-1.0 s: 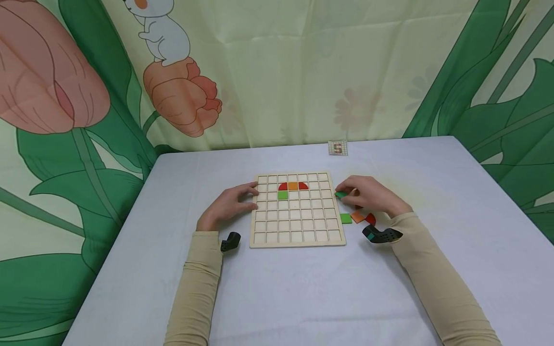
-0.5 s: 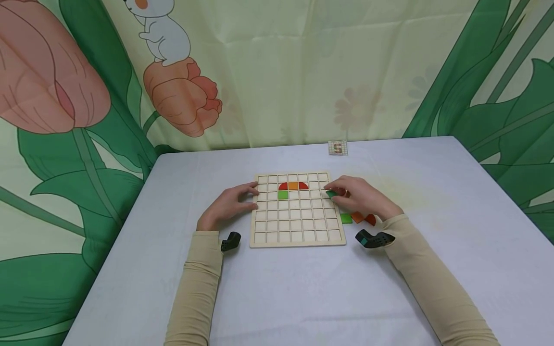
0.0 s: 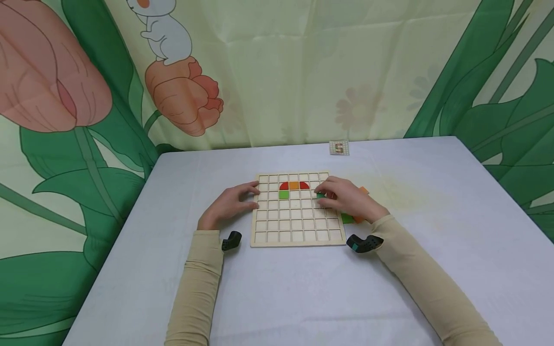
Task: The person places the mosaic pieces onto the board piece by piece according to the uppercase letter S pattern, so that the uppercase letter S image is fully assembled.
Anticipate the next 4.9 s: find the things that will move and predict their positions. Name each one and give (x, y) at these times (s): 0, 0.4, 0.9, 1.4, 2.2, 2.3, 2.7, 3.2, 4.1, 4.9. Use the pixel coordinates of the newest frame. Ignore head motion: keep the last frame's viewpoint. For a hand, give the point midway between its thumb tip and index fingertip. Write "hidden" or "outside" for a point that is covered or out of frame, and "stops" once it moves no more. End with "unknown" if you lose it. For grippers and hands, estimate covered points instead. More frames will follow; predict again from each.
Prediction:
teal quarter-circle tile: (320, 196) (296, 202) (287, 202) stops
right hand: (320, 199) (296, 204) (287, 203) (284, 204) (284, 206) (284, 205) (285, 205) (285, 205) (340, 187) (305, 200)

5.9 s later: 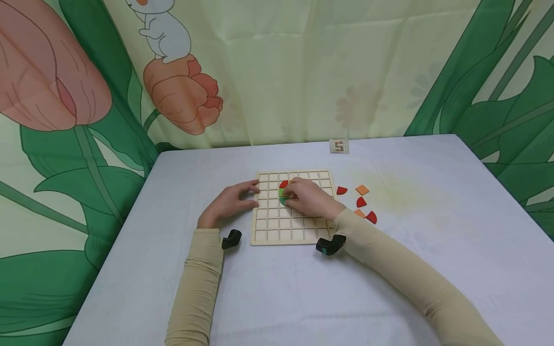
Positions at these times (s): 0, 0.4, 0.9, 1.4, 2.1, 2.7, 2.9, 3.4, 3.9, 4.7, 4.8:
orange square tile: (362, 190) (362, 190) (362, 190) (362, 190) (356, 181) (320, 193) (309, 197) (296, 200) stops
right hand: (288, 200) (338, 181) (368, 184) (366, 189) (355, 182) (320, 193) (309, 198) (296, 203) (298, 203) (335, 192) (346, 190)

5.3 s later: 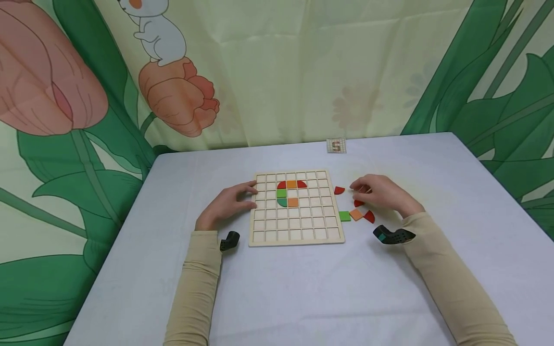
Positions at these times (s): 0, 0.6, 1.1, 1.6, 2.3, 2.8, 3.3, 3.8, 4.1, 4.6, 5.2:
red quarter-circle tile: (338, 190) (340, 192) (344, 192) (344, 189) (307, 196) (305, 199) stops
right hand: (355, 194) (340, 196) (347, 192) (343, 192) (309, 199) (306, 201) (304, 203) (330, 193) (362, 189) (370, 193) (366, 201)

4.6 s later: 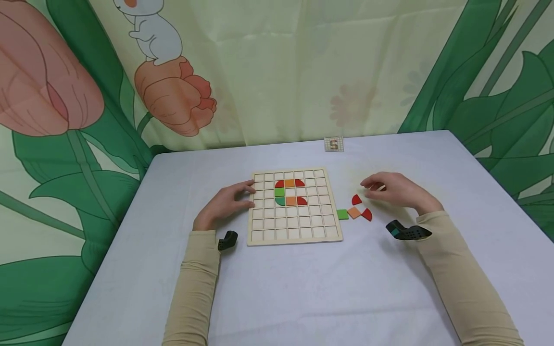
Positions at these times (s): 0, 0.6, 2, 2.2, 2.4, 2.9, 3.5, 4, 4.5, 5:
green square tile: (342, 214) (342, 214) (344, 202) (344, 201) (343, 198) (333, 200) (317, 208) (305, 209) stops
right hand: (368, 191) (363, 200) (346, 204) (345, 202) (344, 199) (334, 202) (318, 212) (305, 211) stops

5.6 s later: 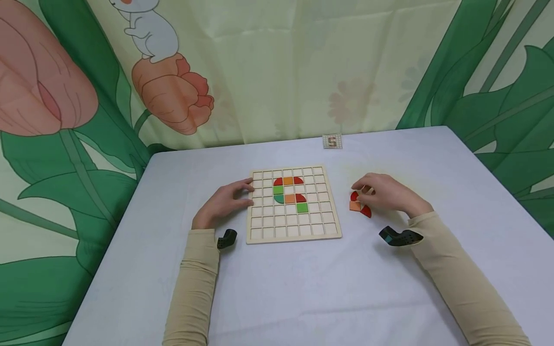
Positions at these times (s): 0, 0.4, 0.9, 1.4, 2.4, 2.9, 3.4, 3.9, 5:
red quarter-circle tile: (354, 196) (355, 196) (355, 196) (356, 194) (358, 193) (332, 199) (305, 217) stops
right hand: (359, 195) (362, 197) (360, 195) (360, 197) (363, 195) (335, 203) (308, 220) stops

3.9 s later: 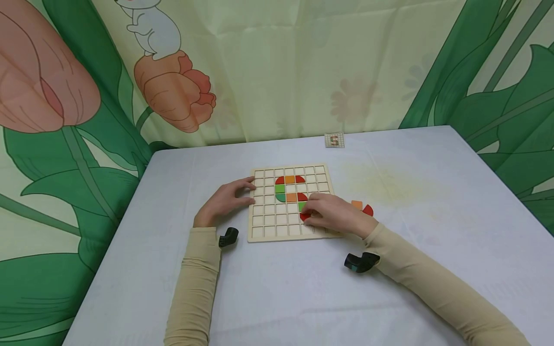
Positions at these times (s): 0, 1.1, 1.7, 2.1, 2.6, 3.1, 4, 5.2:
right hand: (307, 221) (307, 219) (306, 222) (303, 216) (312, 214) (308, 216) (317, 209) (359, 209)

